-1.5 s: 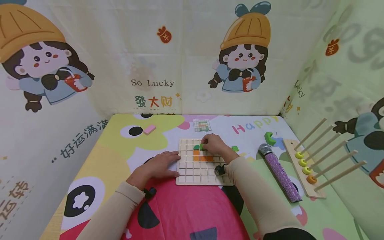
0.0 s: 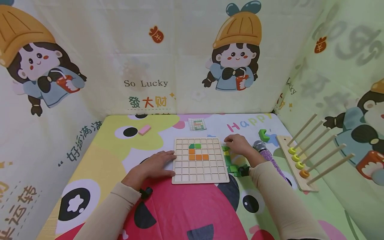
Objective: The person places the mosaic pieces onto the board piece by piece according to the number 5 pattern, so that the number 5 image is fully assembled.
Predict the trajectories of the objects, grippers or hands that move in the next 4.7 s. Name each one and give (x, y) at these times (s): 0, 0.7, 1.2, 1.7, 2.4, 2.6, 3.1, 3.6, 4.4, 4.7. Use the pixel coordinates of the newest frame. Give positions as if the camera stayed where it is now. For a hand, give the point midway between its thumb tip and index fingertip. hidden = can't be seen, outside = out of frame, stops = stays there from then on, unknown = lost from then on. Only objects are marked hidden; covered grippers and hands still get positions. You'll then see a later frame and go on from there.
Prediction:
light green square tile: hidden (231, 146) (229, 144) (216, 145) (203, 145) stops
right hand: (226, 142) (231, 147) (230, 144) (217, 143) (204, 144) (204, 144) (203, 145) (208, 143) (224, 145) (224, 147)

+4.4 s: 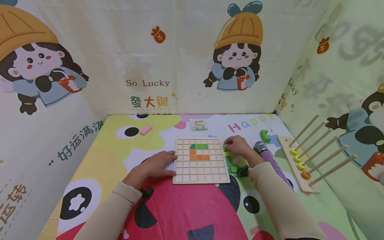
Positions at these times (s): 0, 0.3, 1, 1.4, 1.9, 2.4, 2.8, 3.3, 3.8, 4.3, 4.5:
light green square tile: (226, 149) (226, 149) (226, 148) (226, 148) (219, 145) (211, 145) stops
right hand: (225, 145) (225, 148) (226, 150) (227, 149) (221, 143) (213, 143) (212, 144) (211, 145) (212, 145) (218, 147) (224, 150)

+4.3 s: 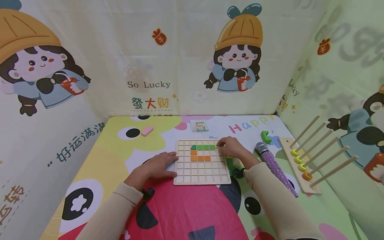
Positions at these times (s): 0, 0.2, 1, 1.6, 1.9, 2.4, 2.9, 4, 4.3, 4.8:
yellow rounded tile: hidden hidden (230, 156) (234, 157) (235, 157) (227, 153) (215, 155) (213, 157) stops
right hand: (218, 148) (224, 150) (231, 157) (234, 159) (235, 159) (228, 154) (216, 156) (212, 158) (213, 157) (224, 157)

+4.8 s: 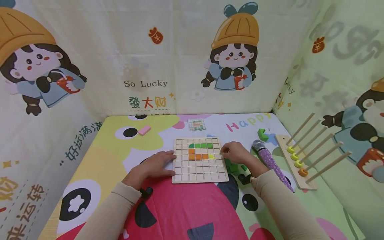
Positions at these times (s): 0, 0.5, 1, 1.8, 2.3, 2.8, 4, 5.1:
dark green square tile: (227, 160) (227, 158) (228, 157) (222, 155) (214, 159) (212, 162) stops
right hand: (222, 155) (227, 160) (227, 160) (224, 155) (215, 159) (213, 161) (218, 158) (228, 165)

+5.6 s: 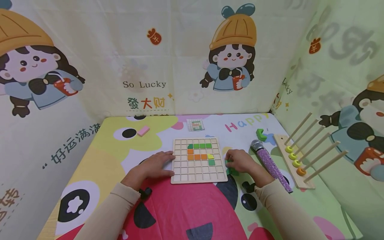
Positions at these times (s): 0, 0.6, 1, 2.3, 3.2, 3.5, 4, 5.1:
dark green square tile: (227, 163) (227, 163) (222, 162) (212, 169) stops
dark green rounded tile: (229, 171) (229, 171) (229, 171) (229, 171) (229, 171) (229, 171) (229, 170) (219, 169)
right hand: (227, 165) (228, 162) (224, 162) (212, 170) (225, 162) (229, 169) (230, 173) (218, 173)

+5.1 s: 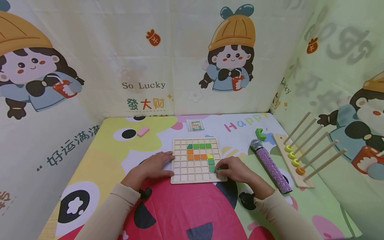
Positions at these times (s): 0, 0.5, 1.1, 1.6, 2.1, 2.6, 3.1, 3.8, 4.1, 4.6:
dark green rounded tile: (218, 169) (213, 173) (212, 176) (213, 176) (214, 176) (214, 176) (214, 176) (214, 176) (214, 176) hidden
dark green square tile: hidden hidden hidden hidden hidden (235, 165) (234, 166) (226, 165) (216, 168) (208, 175)
right hand: (218, 173) (214, 175) (213, 177) (212, 175) (223, 170) (234, 168) (235, 168) (228, 166) (219, 169) (209, 175)

